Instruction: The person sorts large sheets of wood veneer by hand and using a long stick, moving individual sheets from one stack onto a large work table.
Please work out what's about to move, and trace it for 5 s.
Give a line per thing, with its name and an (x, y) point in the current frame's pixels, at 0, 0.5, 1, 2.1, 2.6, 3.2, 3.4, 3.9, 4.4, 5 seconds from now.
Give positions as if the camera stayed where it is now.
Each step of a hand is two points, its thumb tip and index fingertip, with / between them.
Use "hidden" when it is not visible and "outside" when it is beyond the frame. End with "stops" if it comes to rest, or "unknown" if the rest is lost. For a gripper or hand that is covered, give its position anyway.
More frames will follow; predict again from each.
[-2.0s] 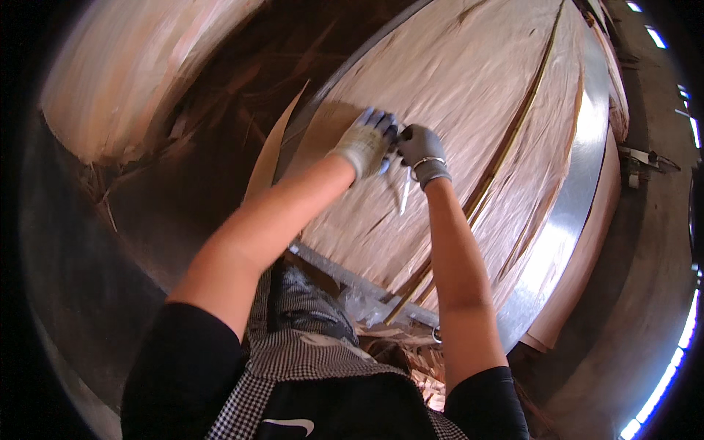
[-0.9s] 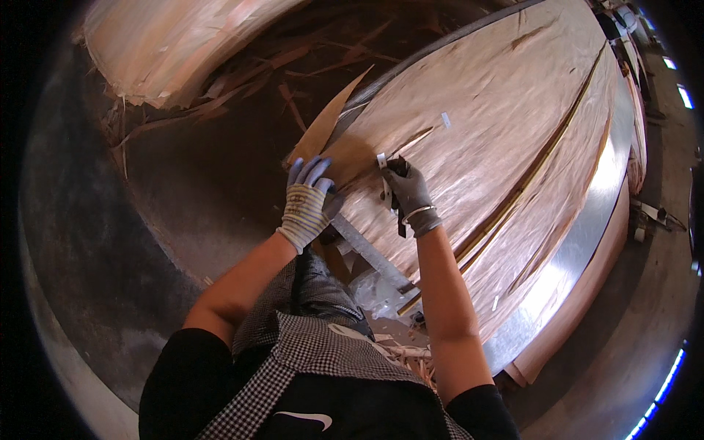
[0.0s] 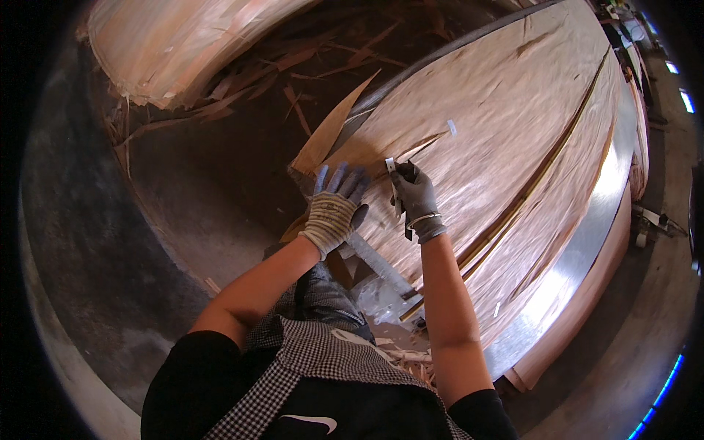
small pointed veneer piece: (327, 130) (327, 130) (327, 130) (345, 116) (364, 113) (361, 114) (352, 112) (342, 122) (324, 131) (331, 132)
white tape strip: (393, 178) (389, 176) (397, 221) (397, 201) (393, 204) (367, 145) (360, 138) (363, 141) (366, 147) (347, 177)
small dark knife: (408, 225) (410, 175) (401, 171) hidden hidden (385, 141) (379, 131) (380, 132) (382, 138) (369, 220)
left hand: (363, 207)/(364, 182) (363, 207)/(366, 181) (376, 197)/(381, 172) (335, 156)/(326, 128) (339, 126)/(339, 117) (340, 130)/(339, 104) (332, 124)/(330, 103) (318, 158)/(324, 141) (300, 165)/(304, 144) (314, 125)/(312, 117)
right hand: (393, 171)/(391, 168) (395, 180)/(393, 178) (390, 178)/(398, 181) (400, 207)/(399, 208) (396, 210)/(394, 212) (374, 149)/(373, 150) (365, 140)/(366, 142) (363, 140)/(366, 142) (366, 143)/(366, 147) (348, 174)/(348, 175)

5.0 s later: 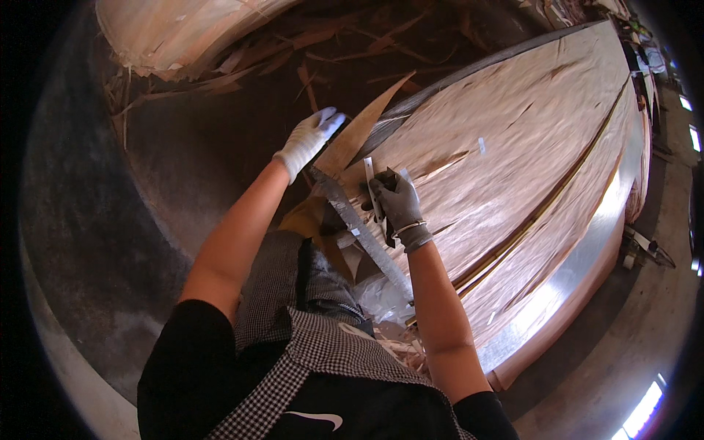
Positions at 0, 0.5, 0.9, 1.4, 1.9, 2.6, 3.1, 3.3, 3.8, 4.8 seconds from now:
long bamboo stick: (550, 202) (550, 202) (550, 202) (550, 202) (550, 202) (550, 202) (550, 202) (550, 202) (550, 202) (594, 235)
small pointed veneer piece: (356, 130) (385, 127) (395, 120) (367, 136) (362, 141) (372, 134) (367, 140) (367, 140) (367, 140) hidden
white tape strip: (371, 181) (372, 181) (388, 142) (384, 143) (382, 144) (368, 163) (354, 191) hidden hidden hidden
small dark knife: (389, 229) (389, 231) (405, 192) (404, 195) (403, 198) (380, 159) (375, 184) (395, 160) (441, 106) hidden
left hand: (342, 122)/(338, 111) (372, 131)/(383, 114) (365, 130)/(377, 114) (328, 195)/(338, 177) (352, 205)/(357, 174) (355, 191)/(363, 163) (332, 196)/(336, 170) (348, 219)/(356, 194) (399, 125)/(404, 102) (388, 225)/(409, 198)
right hand: (373, 179)/(372, 180) (372, 181)/(371, 180) (392, 135)/(390, 136) (386, 140)/(384, 139) (385, 139)/(382, 140) (370, 167)/(375, 170) (365, 195)/(368, 196) (368, 192)/(374, 188) (424, 107)/(425, 120) (435, 295)/(454, 291)

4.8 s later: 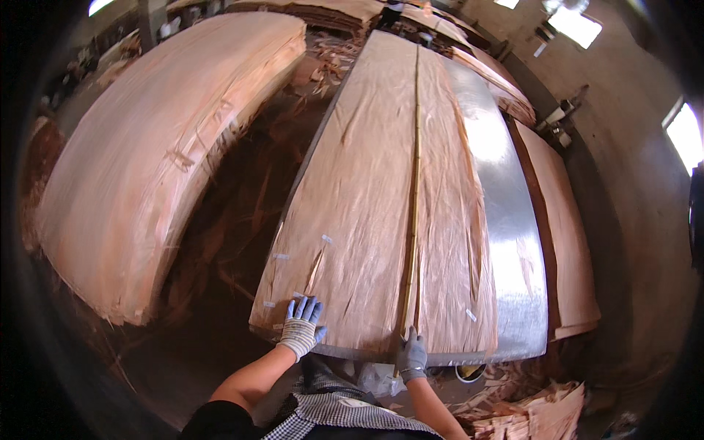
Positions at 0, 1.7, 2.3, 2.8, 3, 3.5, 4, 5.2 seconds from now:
long bamboo stick: (415, 203) (482, 291) (499, 237) (500, 253) (496, 287) (495, 316) (488, 289) (66, 234)
left hand: (323, 330)/(318, 305) (360, 357)/(357, 334) (346, 346)/(340, 324) (331, 343)/(323, 319) (328, 345)/(321, 321) (327, 345)/(319, 322) (337, 374)/(336, 356) (197, 430)/(190, 423)
right hand: (402, 344)/(413, 329) (444, 395)/(443, 394) (476, 338)/(484, 337) (475, 339)/(482, 337) (468, 363)/(474, 361) (460, 397)/(461, 398) (446, 373)/(446, 377) (176, 325)/(182, 333)

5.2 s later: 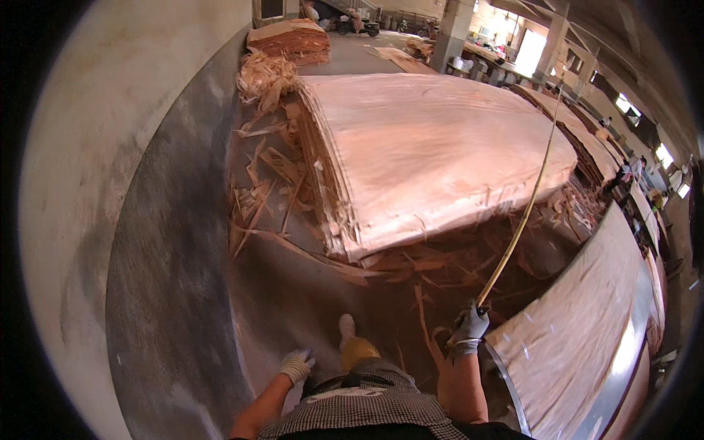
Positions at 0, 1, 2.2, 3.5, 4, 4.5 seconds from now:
long bamboo stick: (535, 192) (350, 63) (382, 79) (383, 80) (392, 92) (402, 91)
large veneer sheet: (435, 148) (435, 148) (413, 135) (408, 126) (407, 129) (418, 129)
long torn veneer strip: hidden hidden (337, 62) (347, 80) (350, 80) (374, 95)
left hand: (313, 361)/(308, 350) (226, 222)/(225, 228) (326, 69)/(331, 69) (302, 99)/(304, 102) (304, 93)/(307, 97) (335, 98)/(336, 96)
right hand: (473, 302)/(472, 309) (326, 122)/(321, 126) (343, 132)/(342, 134) (321, 135)/(316, 137) (328, 145)/(330, 151) (334, 146)/(334, 154)

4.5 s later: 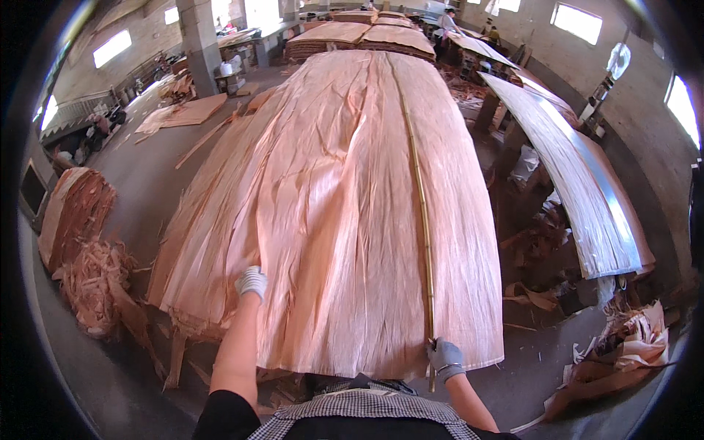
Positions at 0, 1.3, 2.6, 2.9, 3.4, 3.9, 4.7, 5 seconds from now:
long bamboo stick: (422, 198) (406, 225) stops
large veneer sheet: (385, 198) (394, 142) (392, 230) (392, 230) (392, 230) (392, 230) (403, 220) (405, 215)
long torn veneer strip: (303, 214) (310, 185) (284, 222) (253, 226) (276, 236) (272, 255) (240, 224) (233, 222)
left hand: (265, 277)/(256, 271) (256, 284)/(256, 282) (270, 291)/(274, 291) (222, 281)/(223, 272) (276, 331)/(286, 319) (263, 379)/(254, 372) (140, 330)/(136, 325) (160, 402)/(160, 407)
right hand: (429, 344)/(438, 347) (347, 149)/(351, 154) (293, 321)/(294, 308) (291, 322)/(297, 318) (296, 346)/(296, 337) (282, 377)/(278, 365) (301, 361)/(304, 352) (316, 367)/(319, 361)

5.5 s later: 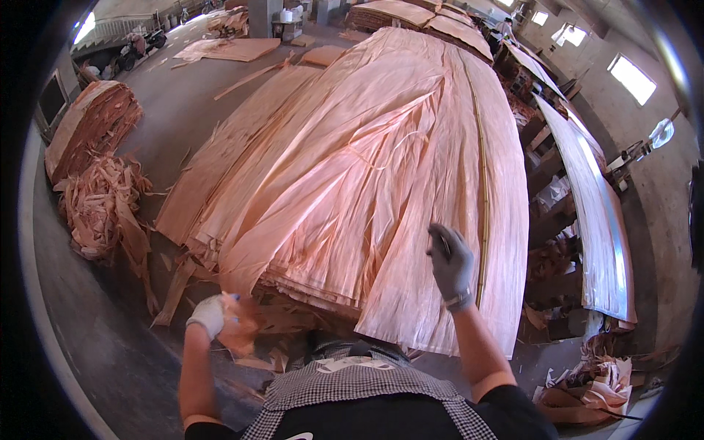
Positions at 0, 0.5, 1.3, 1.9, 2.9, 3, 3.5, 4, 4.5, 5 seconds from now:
long torn veneer strip: (303, 198) (342, 148) (357, 147) (329, 137) (240, 243) (229, 250) (254, 226) (277, 164) (292, 156) (254, 126)
left hand: (233, 310)/(236, 305) (326, 239)/(338, 216) (321, 221)/(309, 184) (219, 207)/(217, 209) (100, 329)/(101, 332) (91, 308)/(91, 310) (114, 164)/(115, 167) (245, 232)/(262, 208) (243, 196)/(246, 193) (181, 114)/(187, 117)
right hand: (437, 241)/(435, 226) (366, 184)/(368, 182) (427, 208)/(425, 205) (485, 291)/(485, 286) (361, 262)/(356, 247) (341, 251)/(335, 236) (338, 227)/(337, 216) (323, 229)/(321, 208) (330, 213)/(336, 218) (401, 262)/(414, 257)

